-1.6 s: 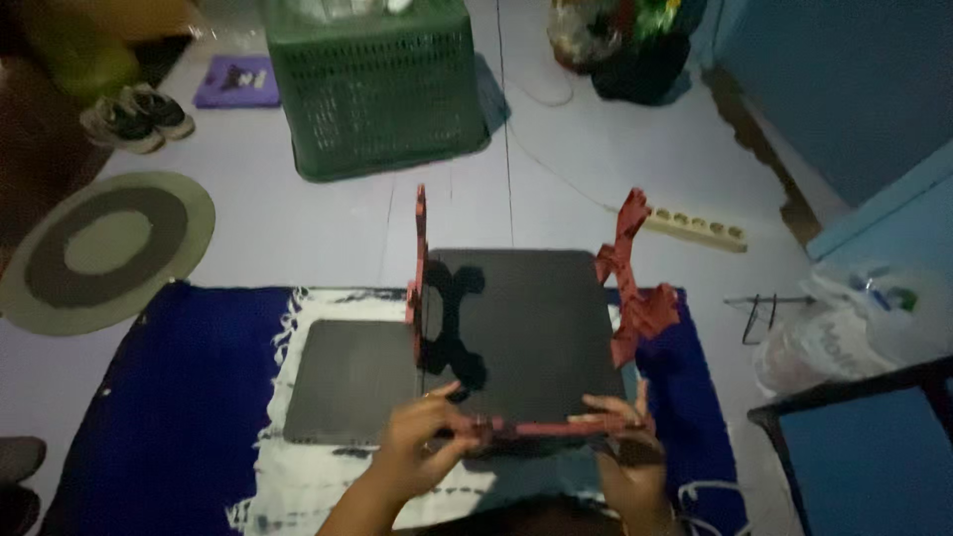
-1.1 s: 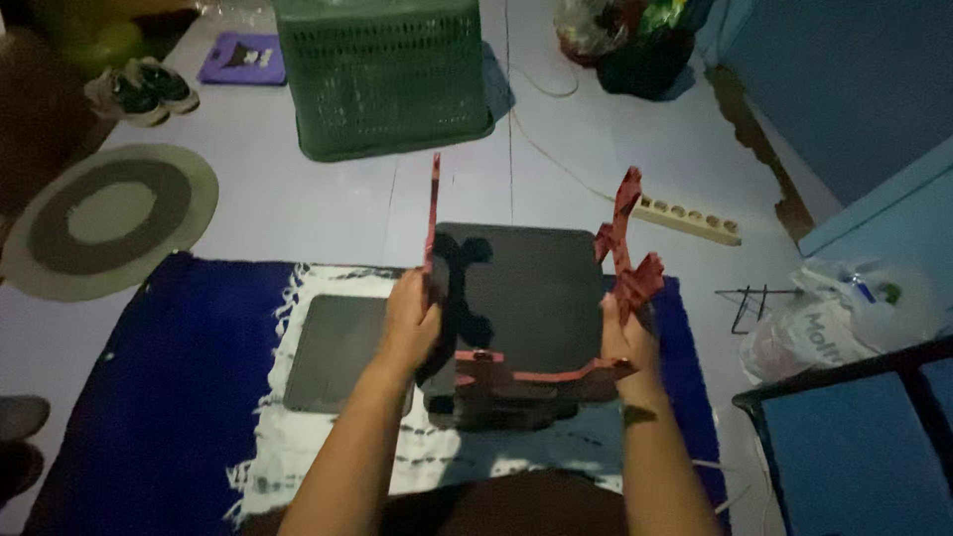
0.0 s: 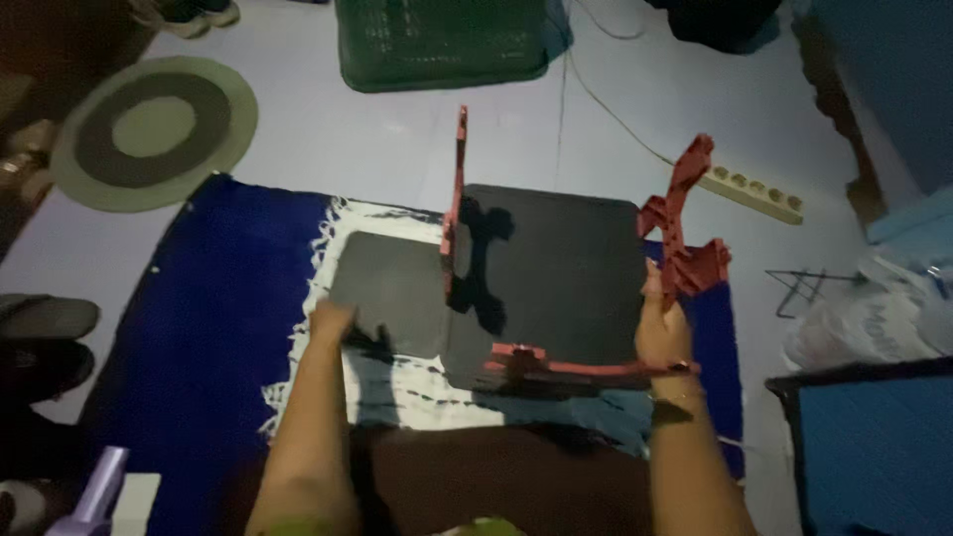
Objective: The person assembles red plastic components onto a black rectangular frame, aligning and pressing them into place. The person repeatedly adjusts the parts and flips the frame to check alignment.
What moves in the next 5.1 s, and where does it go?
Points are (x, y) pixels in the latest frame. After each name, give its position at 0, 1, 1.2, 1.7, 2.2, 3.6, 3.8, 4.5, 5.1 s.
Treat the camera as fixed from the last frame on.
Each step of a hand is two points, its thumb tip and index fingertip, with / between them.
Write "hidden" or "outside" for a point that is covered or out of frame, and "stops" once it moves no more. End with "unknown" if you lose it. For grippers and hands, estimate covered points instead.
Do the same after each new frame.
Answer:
red and black plastic shelf rack: (551, 290) (557, 293) (556, 292) (556, 292) (555, 294) (558, 376) (558, 376) (522, 387) (400, 263)
black square plastic panel: (390, 293) (393, 281) (356, 246) (286, 148) (327, 129) (579, 216) (601, 229) (622, 238) (594, 231)
left hand: (356, 290)/(331, 290) (328, 284)/(335, 305) (276, 271)/(285, 281) (257, 254)/(255, 243) (295, 248)/(292, 234) (436, 68)/(448, 95) (418, 70)/(423, 66) (462, 272)/(469, 221) (500, 294)/(484, 221)
right hand: (656, 279)/(651, 263) (668, 286)/(654, 272) (670, 287)/(648, 295) (668, 282)/(649, 296) (668, 284)/(648, 300) (665, 321)/(670, 283) (676, 317)/(664, 288) (573, 423)/(575, 322) (583, 333)/(608, 280)

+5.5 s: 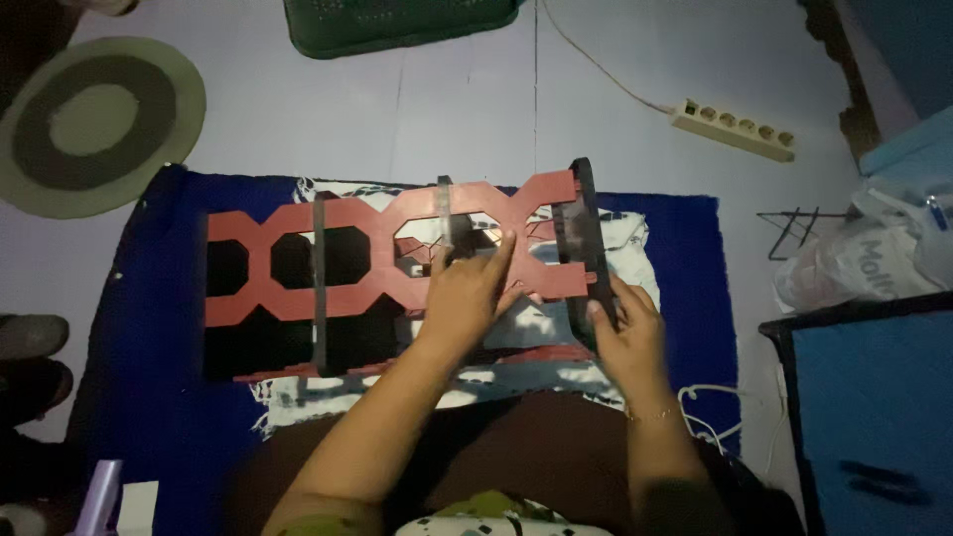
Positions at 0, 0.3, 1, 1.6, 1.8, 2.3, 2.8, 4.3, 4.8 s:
red and black plastic shelf rack: (395, 275) (412, 281) (432, 288) stops
black square plastic panel: (590, 250) (596, 264) (617, 276) (617, 280) (620, 281) (617, 279) (626, 275) (610, 281) (611, 277)
left hand: (520, 293)/(510, 231) (539, 289)/(531, 237) (569, 296)/(553, 244) (595, 317)/(592, 278) (597, 318)/(595, 278) (590, 316)/(590, 277) (596, 317)/(594, 278) (577, 253)/(574, 212) (578, 231)/(567, 199)
right hand: (591, 306)/(604, 270) (602, 299)/(612, 268) (623, 304)/(633, 273) (634, 303)/(627, 283) (633, 302)/(628, 282) (624, 311)/(633, 279) (633, 311)/(644, 279) (609, 261)/(633, 231) (601, 245)/(619, 205)

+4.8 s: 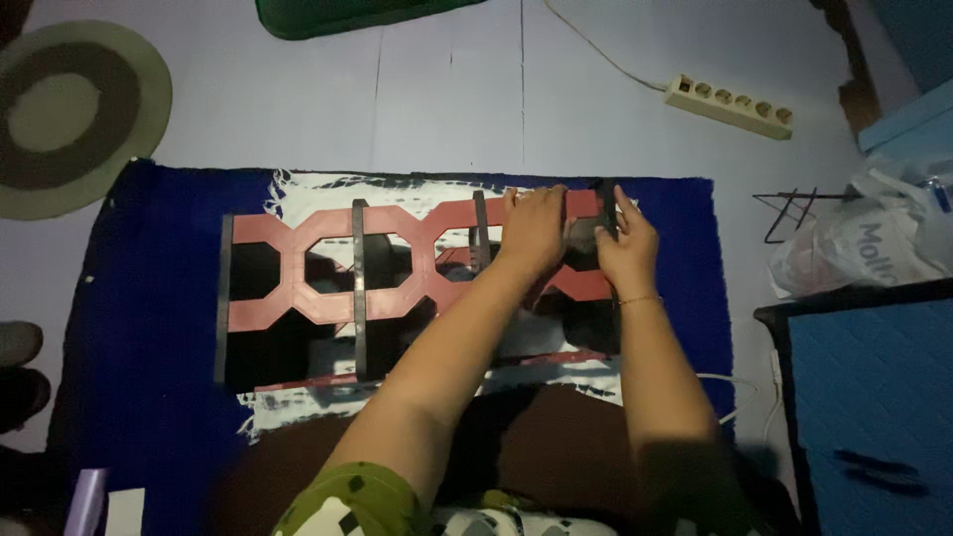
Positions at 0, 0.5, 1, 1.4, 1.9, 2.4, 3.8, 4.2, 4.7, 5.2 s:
red and black plastic shelf rack: (417, 286) (419, 286) (415, 287) (416, 287) (414, 287) (411, 289) (421, 294) (435, 267) (441, 305) (448, 309)
black square plastic panel: (608, 265) (608, 266) (606, 267) (607, 266) (605, 267) (599, 268) (606, 276) (615, 238) (644, 297) (638, 305)
left hand: (573, 218)/(561, 185) (572, 222)/(562, 189) (569, 224)/(559, 190) (571, 223)/(560, 189) (570, 221)/(561, 188) (564, 222)/(555, 191) (201, 371)/(134, 369) (255, 358)/(229, 351) (229, 259)/(215, 250) (401, 238)/(372, 196)
right hand: (598, 231)/(617, 189) (599, 230)/(621, 191) (592, 231)/(611, 190) (597, 230)/(618, 192) (592, 234)/(609, 190) (583, 236)/(596, 191) (584, 372)/(588, 345) (608, 323)/(612, 315) (646, 289)/(662, 279) (627, 284)/(643, 266)

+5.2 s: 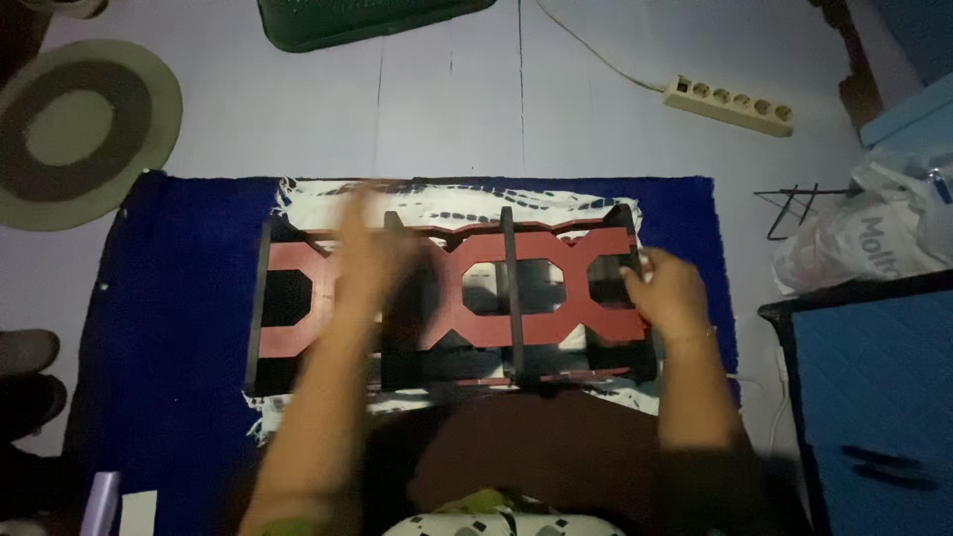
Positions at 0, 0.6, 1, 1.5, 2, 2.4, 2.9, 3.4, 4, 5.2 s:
black square plastic panel: (636, 295) (644, 295) (643, 294) (640, 292) (637, 293) (636, 291) (636, 286) (635, 286) (633, 284) (633, 273)
left hand: (399, 234)/(369, 194) (607, 273)/(606, 232) (608, 265)/(605, 230) (609, 262)/(608, 231) (609, 262)/(612, 218) (613, 351)/(617, 316) (615, 345)/(624, 306) (615, 345)/(625, 304) (616, 342)/(623, 306) (289, 388)/(266, 377)
right hand: (625, 273)/(641, 256) (635, 259)/(645, 233) (636, 259)/(647, 233) (633, 267)/(638, 242) (635, 282)/(644, 247) (640, 352)/(649, 315) (651, 342)/(659, 307) (644, 340)/(655, 305) (638, 352)/(645, 300) (624, 358)/(633, 362)

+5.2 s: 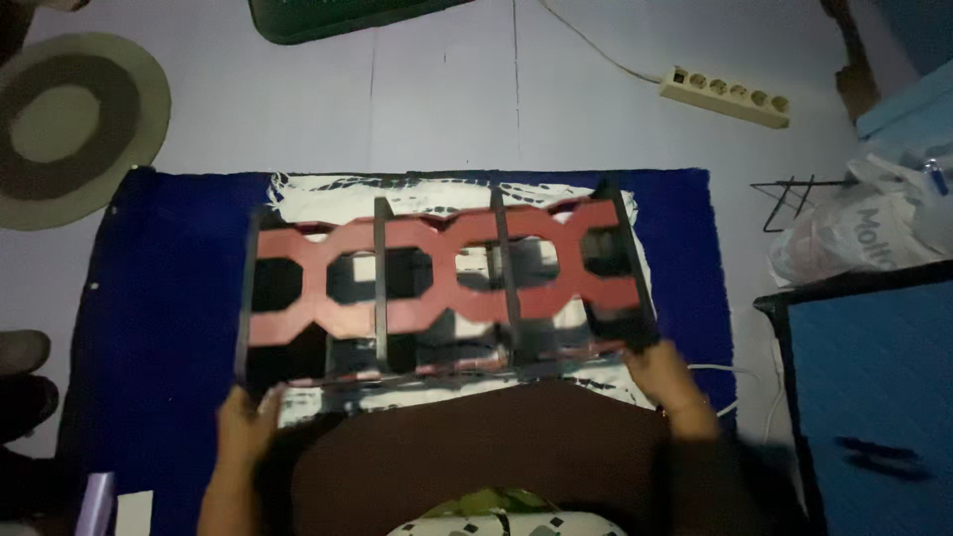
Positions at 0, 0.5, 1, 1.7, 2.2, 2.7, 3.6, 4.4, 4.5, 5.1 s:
red and black plastic shelf rack: (442, 286) (453, 243) (433, 298) (430, 271) stops
black square plastic panel: (628, 268) (667, 224) (633, 290) (617, 261) (619, 267) (613, 268) (616, 267) stops
left hand: (284, 388)/(260, 377) (212, 264)/(187, 258) (227, 244)/(209, 239) (600, 270)/(600, 206) (592, 255)/(584, 233) (596, 260)/(587, 236) (594, 348)/(591, 314) (603, 343)/(600, 313) stops
right hand: (621, 354)/(630, 357) (674, 272)/(701, 279) (631, 269)/(648, 243) (616, 261)/(623, 238) (618, 267)/(624, 240) (609, 269)/(617, 241) (618, 340)/(629, 289) (631, 335)/(638, 285) (632, 336)/(638, 286) (643, 325)/(637, 298)

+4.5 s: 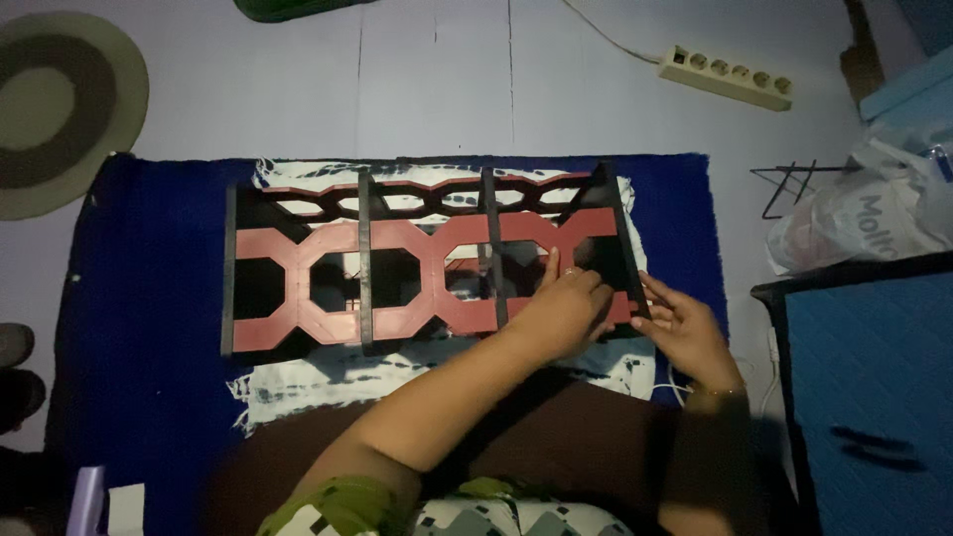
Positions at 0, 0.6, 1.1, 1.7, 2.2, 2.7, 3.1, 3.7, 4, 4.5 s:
left hand: (607, 330)/(604, 299) (608, 333)/(606, 302) (603, 331)/(600, 301) (511, 326)/(507, 274) (468, 243)/(459, 203) (474, 241)/(466, 220) (476, 242)/(473, 206) (473, 340)/(471, 299) (472, 337)/(477, 298) (555, 332)/(540, 281)
right hand: (634, 324)/(641, 274) (645, 314)/(639, 286) (636, 317)/(629, 288) (649, 298)/(645, 285) (526, 248)/(539, 200) (514, 240)/(522, 205) (514, 246)/(522, 208) (521, 335)/(519, 298) (520, 332)/(519, 295) (635, 269)/(643, 265)

